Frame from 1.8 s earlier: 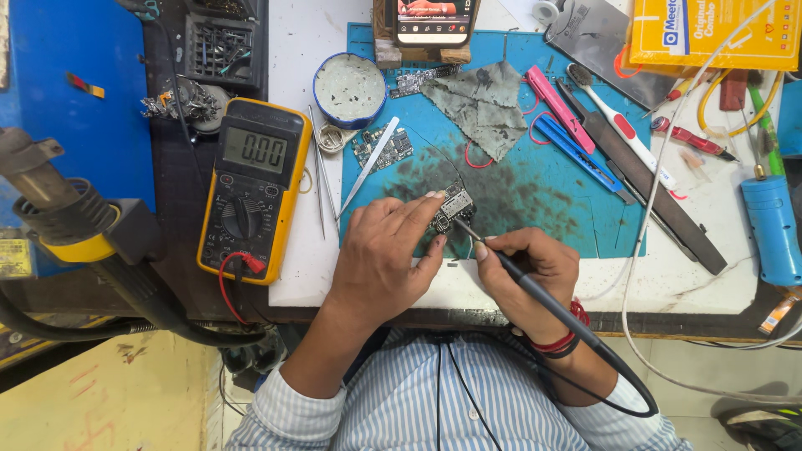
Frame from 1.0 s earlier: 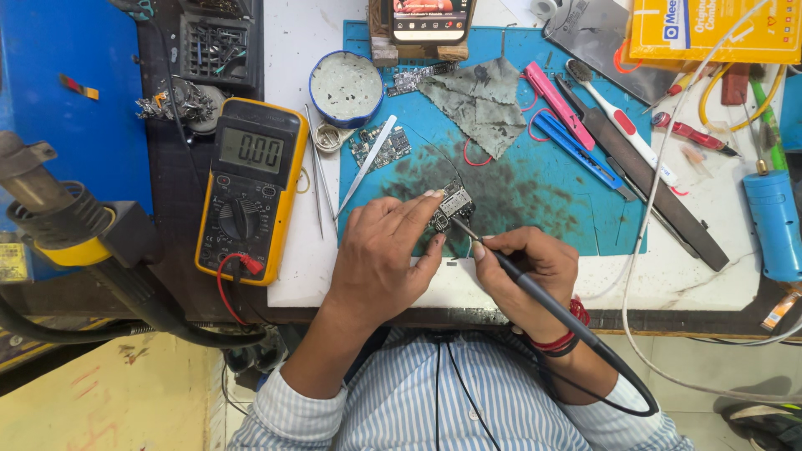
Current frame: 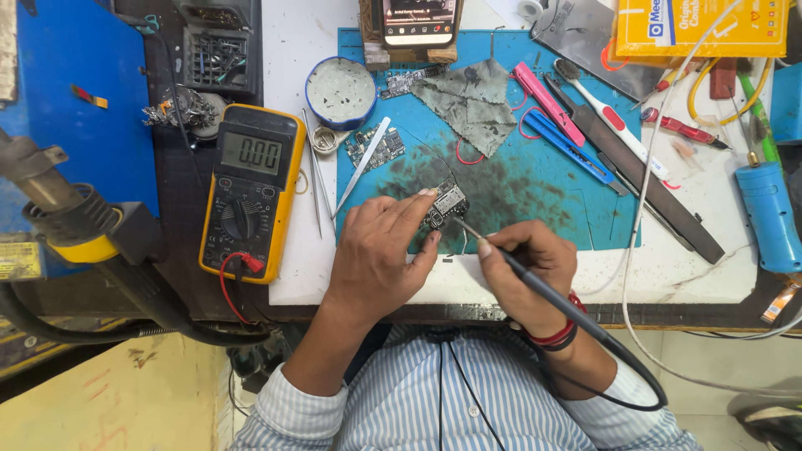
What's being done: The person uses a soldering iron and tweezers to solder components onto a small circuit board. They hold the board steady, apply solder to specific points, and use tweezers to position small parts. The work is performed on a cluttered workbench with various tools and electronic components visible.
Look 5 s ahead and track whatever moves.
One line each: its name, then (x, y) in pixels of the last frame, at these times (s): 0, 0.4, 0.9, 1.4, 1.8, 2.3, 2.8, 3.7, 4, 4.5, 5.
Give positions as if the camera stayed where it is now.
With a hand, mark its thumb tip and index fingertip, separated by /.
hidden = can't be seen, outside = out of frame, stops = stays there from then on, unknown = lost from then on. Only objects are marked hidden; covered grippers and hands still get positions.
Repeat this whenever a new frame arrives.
black soldering iron: (531, 279) (547, 263) (554, 263) (542, 270) (536, 270) (534, 269) stops
small circuit board with metal shield: (445, 204) (443, 218) (446, 224) stops
left hand: (433, 238)/(430, 190) (441, 252)/(437, 187) (453, 257)/(433, 184) (450, 260)/(436, 219) stops
right hand: (484, 243)/(493, 239) (501, 228)/(516, 211) (501, 230)/(508, 229) (490, 236)/(501, 233) (485, 238)/(496, 234) stops

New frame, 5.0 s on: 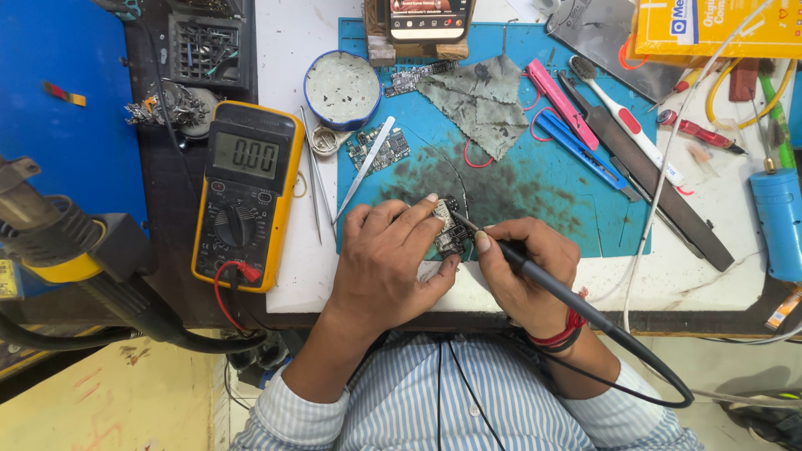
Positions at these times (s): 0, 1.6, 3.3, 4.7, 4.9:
black soldering iron: (533, 271) (532, 272) (532, 272) (538, 271) (551, 266)
right hand: (482, 236)/(494, 233) (481, 237)/(493, 232) (482, 237)/(493, 233) (485, 239)/(506, 221) (490, 237)/(504, 226)

